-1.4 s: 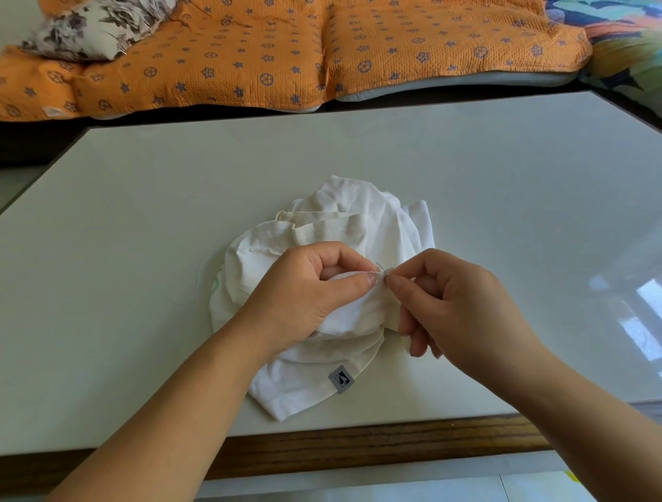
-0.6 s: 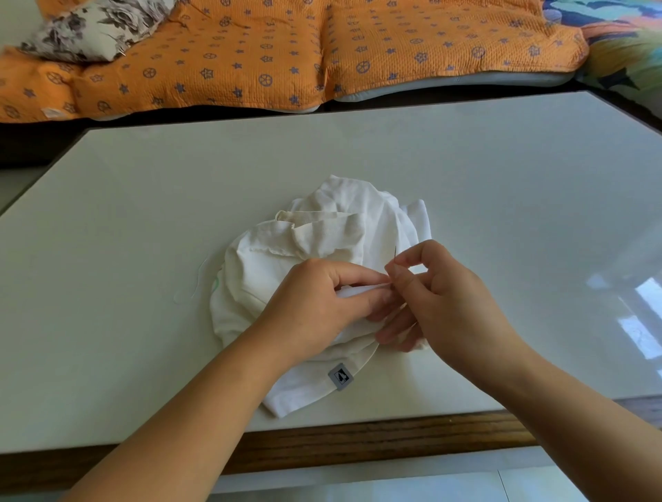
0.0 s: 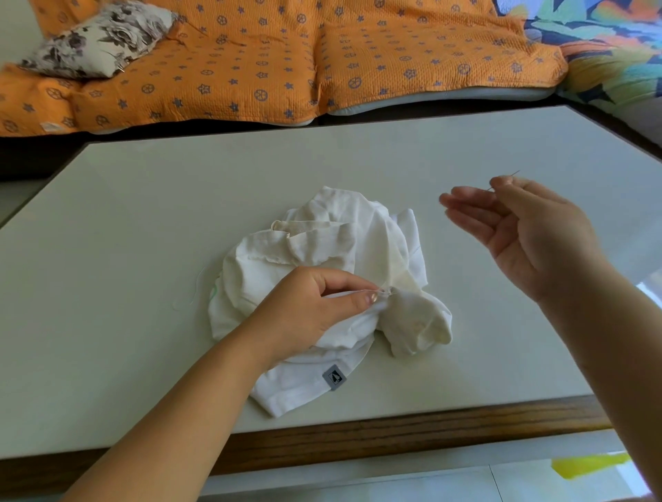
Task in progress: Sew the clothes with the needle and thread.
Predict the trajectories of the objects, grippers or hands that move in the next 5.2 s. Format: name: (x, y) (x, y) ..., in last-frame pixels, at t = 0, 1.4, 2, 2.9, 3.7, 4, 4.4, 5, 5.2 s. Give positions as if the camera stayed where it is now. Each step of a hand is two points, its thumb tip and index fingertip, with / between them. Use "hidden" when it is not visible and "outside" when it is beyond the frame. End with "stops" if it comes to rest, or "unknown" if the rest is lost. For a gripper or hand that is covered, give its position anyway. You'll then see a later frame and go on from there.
sewing needle with white thread: (504, 181) (377, 293) (372, 300) (371, 300) (371, 300) (371, 301) (370, 301) (363, 285) (364, 287)
left hand: (375, 296)/(384, 292) (360, 296)/(368, 297) (359, 297)/(365, 298) (358, 295)/(364, 295) (357, 295)/(365, 296) (358, 296)/(366, 296) (364, 301)/(369, 303) (363, 295)/(367, 294) (361, 296)/(367, 297)
right hand: (492, 189)/(488, 186) (398, 294)/(380, 299) (389, 299)/(373, 308) (388, 297)/(375, 308) (389, 299)/(376, 310) (387, 300)/(375, 309) (382, 301)/(371, 309) (377, 300)/(362, 290) (365, 296)/(357, 286)

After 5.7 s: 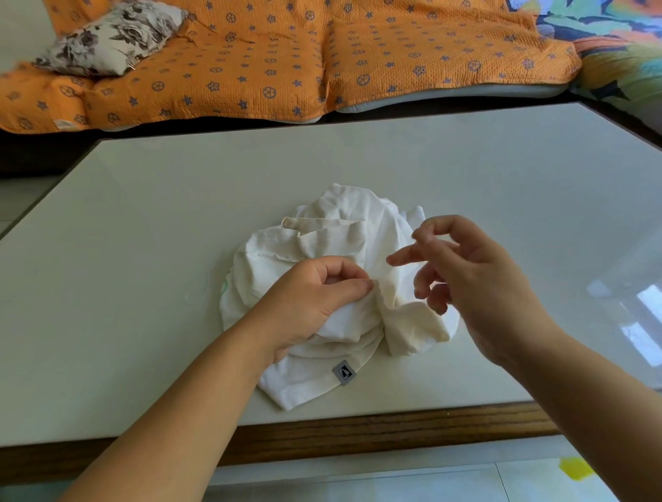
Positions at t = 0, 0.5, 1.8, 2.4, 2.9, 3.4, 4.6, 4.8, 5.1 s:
sewing needle with white thread: (416, 240) (469, 213) (392, 288) (418, 269) (413, 281) (385, 297) (380, 296) (380, 297) (383, 289)
left hand: (373, 284)/(374, 286) (387, 299)/(392, 292) (382, 287)/(385, 289) (366, 283)/(371, 286) (381, 298)/(384, 293) (378, 292)/(381, 289) (373, 293)/(375, 292) (376, 299)/(378, 295) (379, 296)/(381, 293)
right hand: (422, 231)/(420, 241) (459, 214)/(462, 218) (402, 290)/(397, 291) (428, 269)/(421, 264) (421, 277)/(414, 275) (396, 306)/(389, 312) (393, 306)/(385, 311) (390, 305)/(384, 312) (392, 294)/(392, 307)

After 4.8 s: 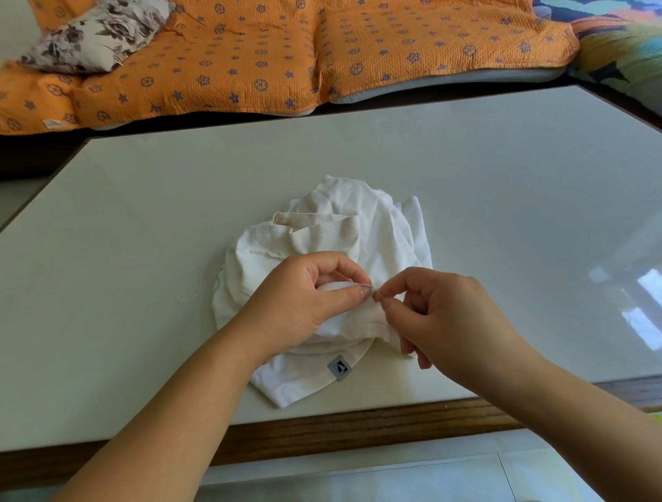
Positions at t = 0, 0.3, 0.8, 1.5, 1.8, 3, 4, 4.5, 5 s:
sewing needle with white thread: (373, 291) (377, 282) (381, 272) (499, 179) (509, 177) (385, 275) (379, 300) stops
left hand: (370, 292)/(371, 289) (372, 290)/(375, 286) (377, 298)/(389, 289) (377, 299)/(387, 291) (376, 299)/(386, 293) (376, 298)/(384, 296) (362, 295)/(368, 294) stops
right hand: (384, 298)/(378, 306) (386, 287)/(386, 300) (383, 283)/(378, 287) (489, 190)/(485, 192) (503, 186)/(498, 189) (391, 272)/(390, 281) (396, 303)/(379, 309) (394, 303)/(380, 308) (390, 301)/(379, 306)

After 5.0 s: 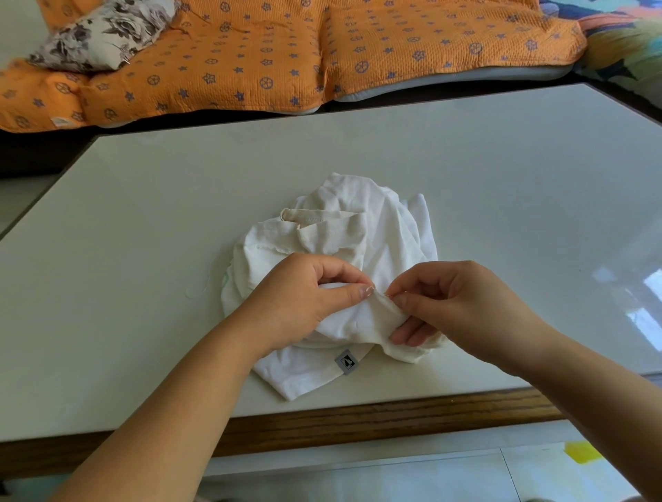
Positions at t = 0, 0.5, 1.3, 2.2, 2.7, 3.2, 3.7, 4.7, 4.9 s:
sewing needle with white thread: (386, 295) (377, 286) (464, 212) (394, 278) (401, 274) (376, 287) (375, 285) (382, 280) (382, 271)
left hand: (369, 289)/(376, 288) (374, 289)/(379, 287) (367, 283)/(373, 281) (371, 283)/(374, 281) (361, 284)/(359, 287) (357, 273)/(360, 274) (356, 275)/(359, 276) (376, 290)/(382, 278) (376, 292)/(395, 281)
right hand: (397, 297)/(386, 302) (380, 291)/(380, 290) (454, 220)/(450, 217) (395, 266)/(397, 277) (404, 271)/(403, 280) (393, 297)/(383, 303) (393, 292)/(380, 298) (385, 283)/(385, 298) (384, 281)/(391, 287)

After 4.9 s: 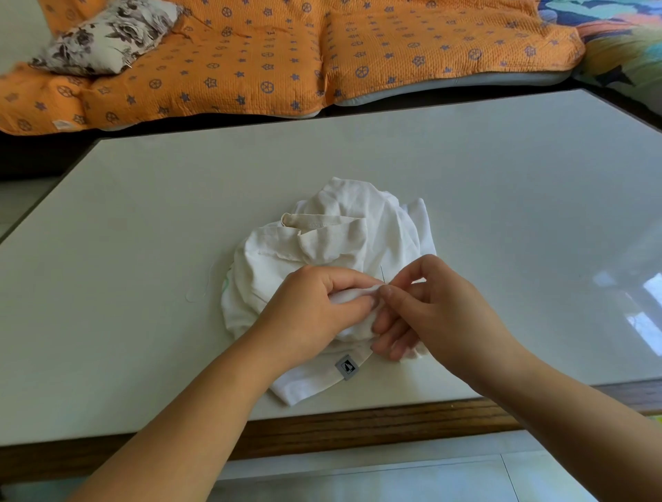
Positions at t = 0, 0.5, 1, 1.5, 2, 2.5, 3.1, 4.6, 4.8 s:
sewing needle with white thread: (383, 275) (410, 265) (518, 188) (477, 203) (417, 262) (405, 252) (378, 287) (370, 277) (377, 278)
left hand: (377, 297)/(395, 286) (384, 294)/(394, 287) (376, 295)/(388, 289) (375, 294)/(384, 289) (365, 285)/(370, 282) (367, 281)/(372, 286) (362, 279)/(371, 283) (372, 291)/(381, 296) (374, 287)/(380, 293)
right hand: (384, 286)/(391, 292) (422, 244)/(417, 257) (522, 188)/(508, 188) (471, 203)/(464, 214) (419, 253)/(417, 269) (418, 259)/(405, 262) (394, 285)/(384, 292) (371, 289)/(363, 284) (380, 279)/(379, 287)

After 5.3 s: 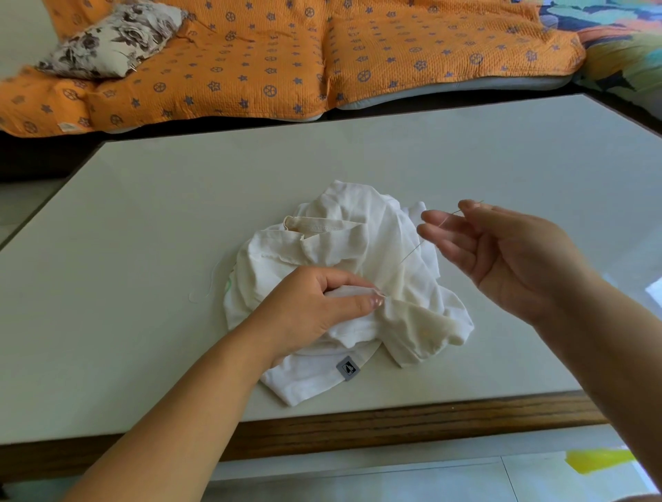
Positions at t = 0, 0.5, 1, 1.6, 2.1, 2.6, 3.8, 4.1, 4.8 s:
sewing needle with white thread: (460, 210) (497, 194) (513, 193) (425, 268) (446, 261) stops
left hand: (383, 298)/(385, 294) (374, 292)/(383, 294) (376, 297)/(380, 298) (360, 289)/(364, 295) (341, 292)/(333, 298) (362, 318)/(359, 294) (366, 290)/(361, 294) (364, 286)/(357, 291) (364, 281)/(371, 284)
right hand: (464, 210)/(461, 211) (501, 196)/(494, 201) (514, 195)/(507, 198) (425, 262)/(424, 274) (453, 261)/(447, 269) (453, 264)/(443, 269) stops

